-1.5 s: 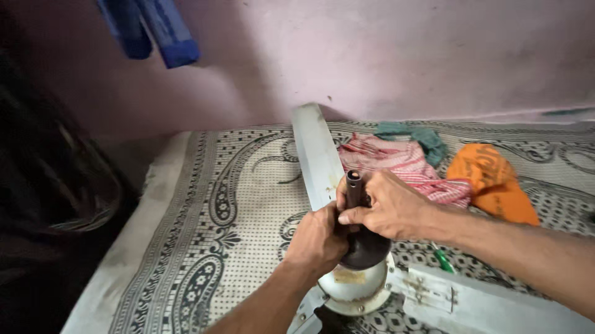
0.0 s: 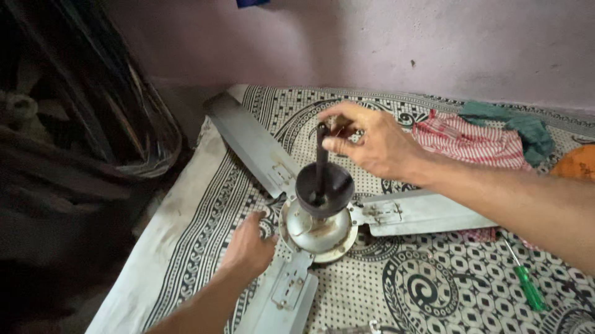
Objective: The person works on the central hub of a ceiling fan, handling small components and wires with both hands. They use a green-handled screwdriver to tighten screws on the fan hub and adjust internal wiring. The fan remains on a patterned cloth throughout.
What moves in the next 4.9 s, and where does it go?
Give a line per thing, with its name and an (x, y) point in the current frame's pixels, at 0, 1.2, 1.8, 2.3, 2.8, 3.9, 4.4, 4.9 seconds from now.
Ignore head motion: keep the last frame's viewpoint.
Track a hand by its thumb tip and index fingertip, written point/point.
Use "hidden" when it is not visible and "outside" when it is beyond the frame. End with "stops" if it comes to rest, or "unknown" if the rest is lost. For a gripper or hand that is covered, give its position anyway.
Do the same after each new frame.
left hand: (277, 236)/(262, 211) outside/(223, 332) outside outside outside/(243, 323) outside/(238, 326) (243, 316)/(239, 298) (259, 294)/(249, 298)
right hand: (328, 148)/(322, 124) (314, 115)/(319, 112) (326, 112)/(329, 108) (326, 117)/(330, 110) (313, 130)/(324, 127) (318, 126)/(309, 123) (316, 133)/(306, 130) (315, 128)/(310, 126)

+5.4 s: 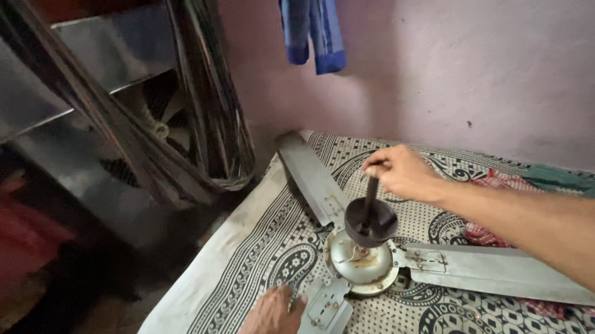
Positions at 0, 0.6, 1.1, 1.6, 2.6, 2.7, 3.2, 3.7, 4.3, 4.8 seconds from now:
left hand: (303, 297)/(288, 293) (300, 298)/(283, 295) (300, 273)/(272, 254) (309, 299)/(277, 261) outside outside outside outside unknown
right hand: (366, 169)/(360, 168) (369, 172)/(365, 167) (364, 175)/(357, 152) (395, 252)/(402, 181) outside/(419, 278) outside/(426, 275) outside outside outside unknown

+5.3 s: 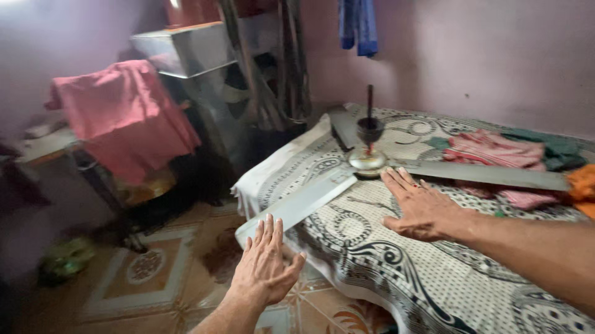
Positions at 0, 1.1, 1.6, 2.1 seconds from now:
left hand: (302, 257)/(275, 219) outside outside outside
right hand: (385, 222)/(389, 173) (188, 288)/(176, 227) (126, 315)/(105, 259) (122, 310)/(98, 257)

